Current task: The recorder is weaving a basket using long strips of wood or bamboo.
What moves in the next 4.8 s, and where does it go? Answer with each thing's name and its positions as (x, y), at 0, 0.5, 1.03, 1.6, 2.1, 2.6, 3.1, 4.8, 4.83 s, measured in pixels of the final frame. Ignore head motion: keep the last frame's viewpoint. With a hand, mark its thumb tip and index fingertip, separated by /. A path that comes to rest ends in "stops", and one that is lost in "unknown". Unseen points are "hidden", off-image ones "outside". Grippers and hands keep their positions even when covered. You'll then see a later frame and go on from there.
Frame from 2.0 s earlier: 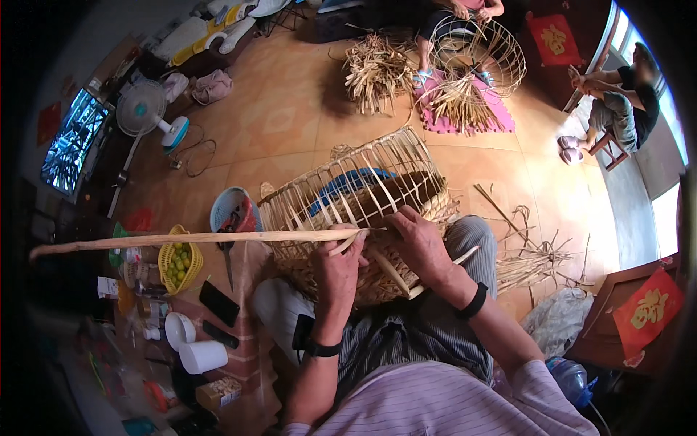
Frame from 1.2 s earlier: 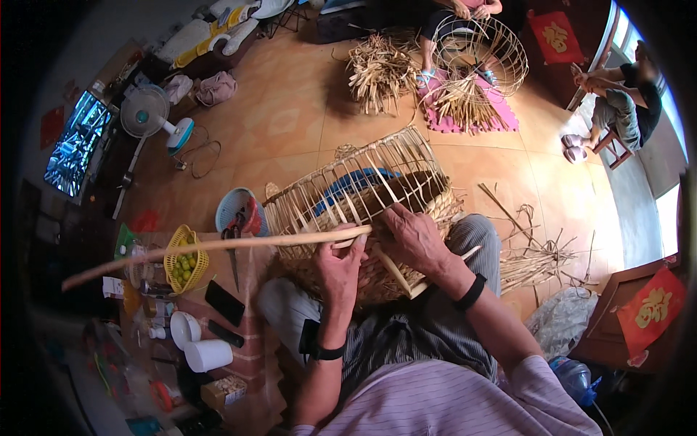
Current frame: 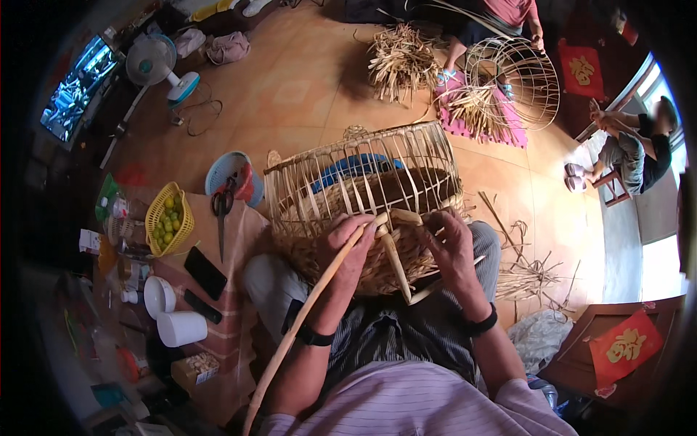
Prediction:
partly woven basket: (365, 204) (366, 202) (363, 208) (366, 206) (364, 210) (380, 206) (366, 205) (373, 196) (374, 196)
long dried weaving strip: (296, 325) (355, 323) (326, 217) (321, 213) (386, 216) (371, 218) (392, 224) (496, 240) (497, 239)
left hand: (373, 223)/(368, 217) (378, 224)/(376, 216) (251, 227)/(258, 224) (259, 267)/(249, 257) outside/(399, 394) outside (345, 268)/(347, 255) (374, 225)/(374, 220) (374, 225)/(374, 220)
right hand: (419, 230)/(423, 217) (405, 228)/(407, 217) (440, 228)/(442, 226) (408, 233)/(415, 220) (483, 230)/(483, 220) (424, 232)/(429, 225) (470, 249)/(479, 247) (400, 239)/(403, 222) (400, 236)/(401, 220)

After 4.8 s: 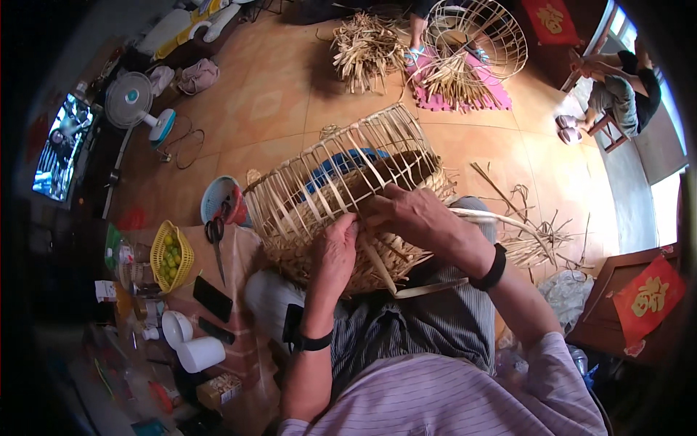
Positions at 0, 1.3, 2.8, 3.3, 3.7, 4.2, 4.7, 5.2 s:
partly woven basket: (344, 196) (340, 204) (334, 214) (336, 206) (339, 200) (346, 197) (339, 203) (336, 205)
long dried weaving strip: (479, 215) (440, 207) (399, 211) (402, 213) (412, 222) (474, 221) (431, 232) (421, 254)
shorter bent weaving strip: (396, 294) (394, 305) (339, 164) (344, 165) (374, 183) (380, 207) (386, 163) (374, 175)
left hand: (351, 224)/(352, 219) (353, 226)/(369, 211) (380, 223)/(360, 194) (368, 209)/(357, 210) (372, 212)/(352, 213) (373, 222)/(363, 217) (374, 214)/(369, 215) (347, 230)/(343, 244)
right hand: (376, 231)/(374, 215) (388, 285)/(373, 271) (349, 166)/(353, 160) (371, 176)/(373, 160) (408, 200)/(411, 194) (399, 242)/(409, 218) (400, 180)/(413, 188) (385, 196)/(398, 209)

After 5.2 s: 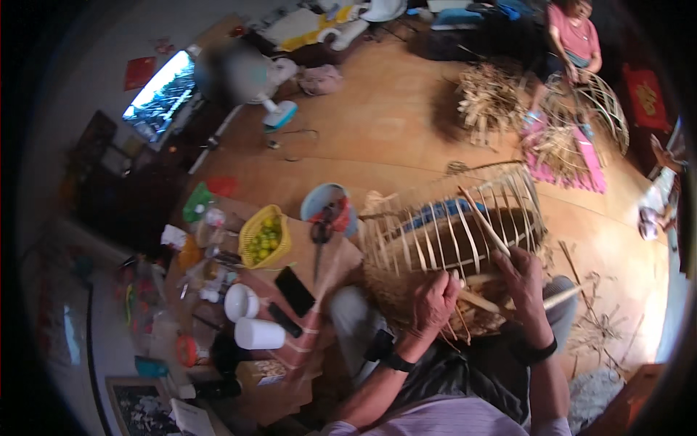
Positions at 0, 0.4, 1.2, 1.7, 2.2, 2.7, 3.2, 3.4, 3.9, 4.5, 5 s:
partly woven basket: (450, 249) (449, 254) (450, 264) (452, 255) stops
long dried weaving strip: (506, 313) (496, 319) (489, 318) (519, 316) (506, 341) (494, 344) (550, 274) (570, 239) (537, 198) (510, 152) (433, 123)
shorter bent weaving strip: (490, 232) (494, 243) (506, 260) (514, 274) (519, 268) (520, 267) (523, 257) (513, 271) (536, 244) stops
left hand: (453, 274)/(444, 285) (443, 278)/(435, 283) (434, 286)/(446, 273) (429, 284)/(446, 272) (442, 282)/(448, 272) (445, 307)/(454, 277) (445, 289)/(445, 278) (444, 286)/(441, 280) (439, 283)/(435, 279) (453, 281)/(443, 278) (455, 279)/(450, 277)
right hand: (492, 254)/(498, 267) (488, 259)/(487, 269) (495, 311)/(506, 291) (471, 320)/(476, 310) (462, 339)/(462, 327) (490, 358)/(485, 337) (644, 284)/(640, 257) (617, 286)/(615, 261) (467, 241)/(465, 244) (450, 235)/(449, 232) (455, 236)/(457, 236)

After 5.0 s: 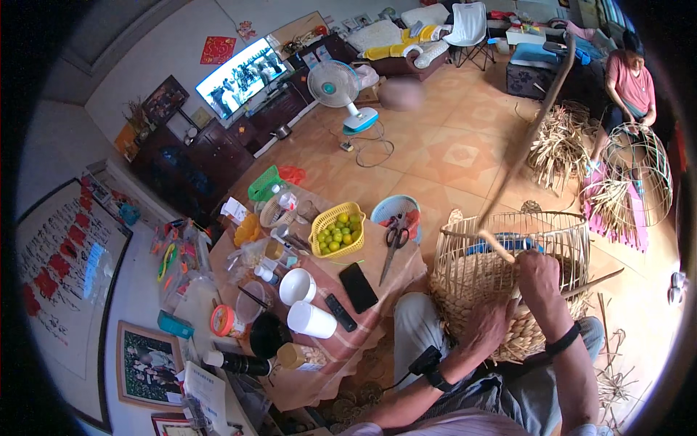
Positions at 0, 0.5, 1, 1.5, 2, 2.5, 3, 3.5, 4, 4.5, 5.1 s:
long dried weaving strip: (521, 158) (481, 245) (499, 246) (497, 239) (512, 279) (559, 292) (569, 324) (568, 325) (556, 321) (546, 317) (537, 315)
shorter bent weaving strip: (583, 288) (583, 288) (535, 327) (538, 352) (527, 350) (527, 358) (526, 364) (536, 345) (555, 281) (528, 242) (521, 245)
left hand: (513, 304)/(509, 302) (509, 302)/(503, 290) (517, 297)/(506, 289) (513, 300)/(508, 297) (511, 305)/(506, 298) (458, 284)/(465, 277) (503, 312)/(521, 299) (512, 306)/(520, 299) (520, 316)/(519, 303) (517, 307)/(510, 304) (519, 303)/(511, 303)
right hand: (521, 265)/(522, 265) (532, 283)/(539, 259) (549, 313)/(553, 310) (534, 320)/(545, 307) (542, 347)/(537, 342) (607, 324)/(597, 328) (545, 372)/(550, 362) (541, 354)/(544, 344) (579, 276)/(571, 272) (528, 249)/(528, 249) (521, 260)/(526, 254)

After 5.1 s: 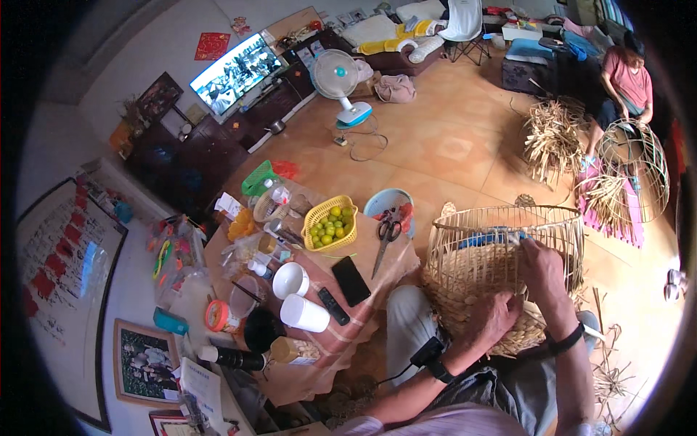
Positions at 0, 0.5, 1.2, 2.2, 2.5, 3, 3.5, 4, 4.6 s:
partly woven basket: (503, 277) (514, 285) (516, 272) (516, 272) (516, 270) (516, 272) (514, 274) (518, 272) (511, 277)
long dried weaving strip: (536, 311) (541, 318) (548, 329) (540, 335) (545, 338) (546, 358) (603, 321) (634, 295) (637, 248)
shorter bent weaving strip: (521, 240) (535, 266) (553, 305) (541, 322) (547, 325) (561, 327) (560, 323) (590, 323) (590, 323)
left hand: (518, 299)/(510, 298) (530, 301)/(523, 295) (520, 298)/(519, 291) (504, 320)/(521, 295) (509, 307)/(525, 296) (516, 322)/(532, 298) (528, 312)/(525, 301) (522, 308)/(522, 299) (517, 329)/(528, 296)
right hand: (521, 255)/(525, 249) (560, 311)/(566, 302) (572, 277)/(566, 276) (576, 298)/(566, 305) (584, 320)/(571, 319) (547, 363)/(536, 368) unknown

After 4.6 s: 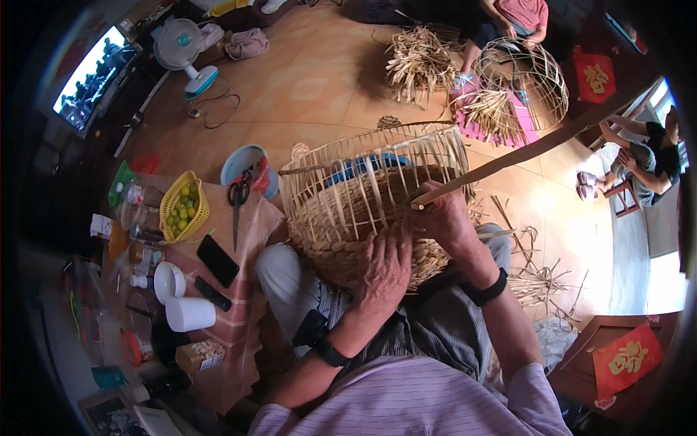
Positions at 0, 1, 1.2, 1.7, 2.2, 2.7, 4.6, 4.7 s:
long dried weaving strip: (534, 149) (527, 168) (480, 123) (265, 198) (330, 292) (336, 282) (325, 229) (323, 229)
left hand: (405, 261)/(403, 223) (407, 258)/(403, 229) (411, 256)/(403, 229) (402, 228)/(400, 212) (397, 224)/(395, 224) (408, 223)/(403, 221) (322, 247)/(327, 241) (318, 249)/(322, 242)
right hand: (408, 217)/(416, 205) (412, 222)/(418, 212) (405, 220)/(411, 211) (413, 228)/(413, 219) (416, 231)/(413, 220) (422, 228)/(419, 215) (452, 234)/(451, 215) (449, 234)/(449, 215)

